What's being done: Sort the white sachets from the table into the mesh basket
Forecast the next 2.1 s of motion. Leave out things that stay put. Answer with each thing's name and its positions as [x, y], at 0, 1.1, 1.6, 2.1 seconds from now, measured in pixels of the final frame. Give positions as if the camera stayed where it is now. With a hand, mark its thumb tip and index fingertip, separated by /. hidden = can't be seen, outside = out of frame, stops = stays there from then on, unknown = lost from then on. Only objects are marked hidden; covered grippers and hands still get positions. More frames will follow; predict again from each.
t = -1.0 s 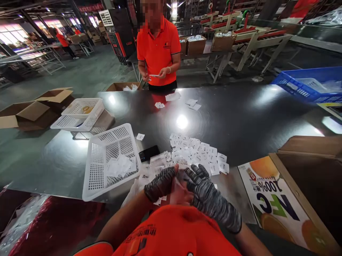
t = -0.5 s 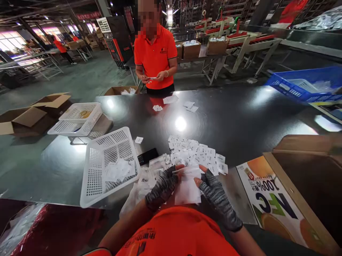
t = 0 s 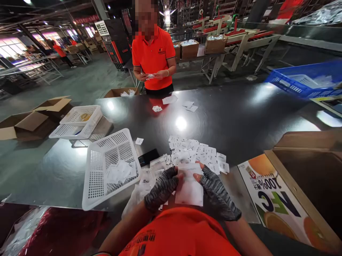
translucent white zip pouch: [189, 185] [190, 183] [184, 192] [190, 193]
left hand: [186, 174]/[185, 177] [183, 188]/[181, 178] [173, 180]/[169, 174] [182, 177]/[184, 178]

